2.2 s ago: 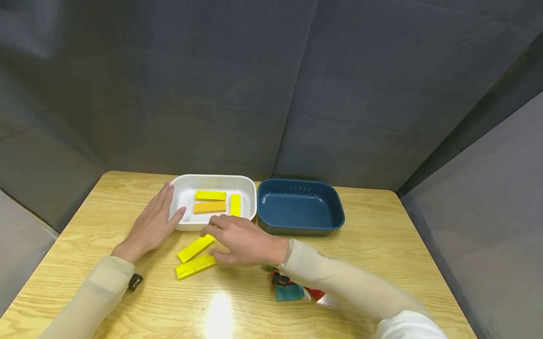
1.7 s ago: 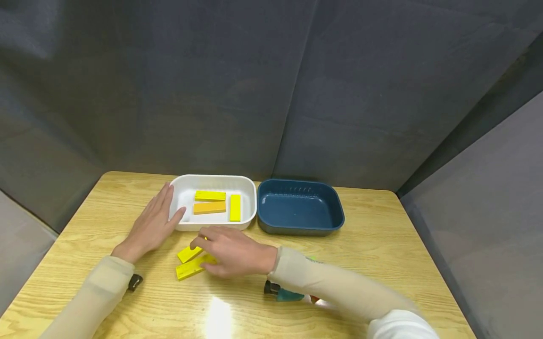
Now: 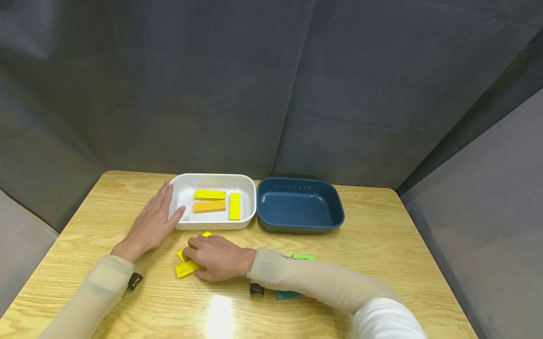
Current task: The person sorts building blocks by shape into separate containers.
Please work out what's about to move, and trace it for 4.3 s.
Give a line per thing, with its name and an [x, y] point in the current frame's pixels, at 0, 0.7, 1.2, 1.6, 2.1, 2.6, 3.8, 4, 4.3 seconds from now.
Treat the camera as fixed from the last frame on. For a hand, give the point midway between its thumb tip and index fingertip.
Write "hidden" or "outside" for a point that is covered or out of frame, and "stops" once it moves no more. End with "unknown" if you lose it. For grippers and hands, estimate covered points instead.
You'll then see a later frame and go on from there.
long yellow rectangular block: [194, 266] [195, 266] [196, 267] [197, 268] [199, 265] [204, 260] [213, 246] [213, 241] [212, 231]
right hand: [202, 263] [203, 263] [205, 264] [206, 264] [210, 261] [214, 258] [223, 243] [224, 239] [223, 231]

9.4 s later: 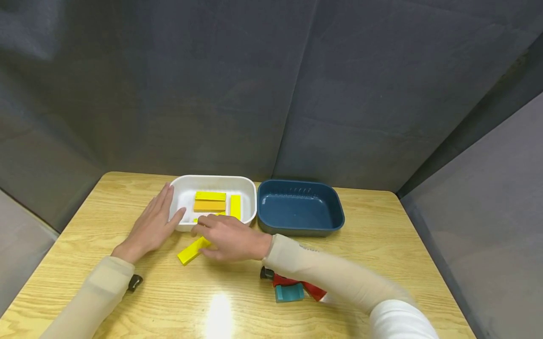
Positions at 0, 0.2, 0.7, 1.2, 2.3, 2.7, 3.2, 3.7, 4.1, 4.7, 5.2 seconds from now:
long yellow rectangular block: [195, 249] [195, 249] [195, 249] [195, 249] [196, 253] [196, 256] [198, 257] [199, 259] [200, 259] [204, 254] [209, 246]
right hand: [207, 240] [205, 245] [198, 251] [198, 251] [201, 251] [203, 252] [206, 255] [208, 255] [208, 254] [213, 251] [219, 245]

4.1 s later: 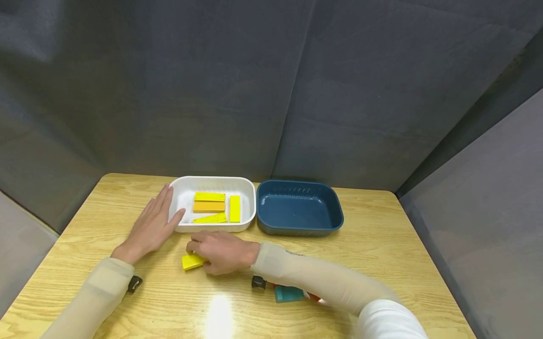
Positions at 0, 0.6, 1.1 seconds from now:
long yellow rectangular block: [199, 259] [204, 254] [209, 247]
right hand: [208, 255] [213, 251] [218, 245]

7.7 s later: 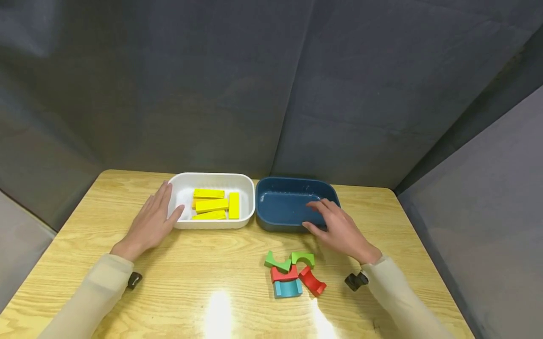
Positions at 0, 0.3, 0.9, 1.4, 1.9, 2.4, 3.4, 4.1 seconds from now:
right hand: [312, 215] [328, 209] [338, 202] [336, 205] unknown

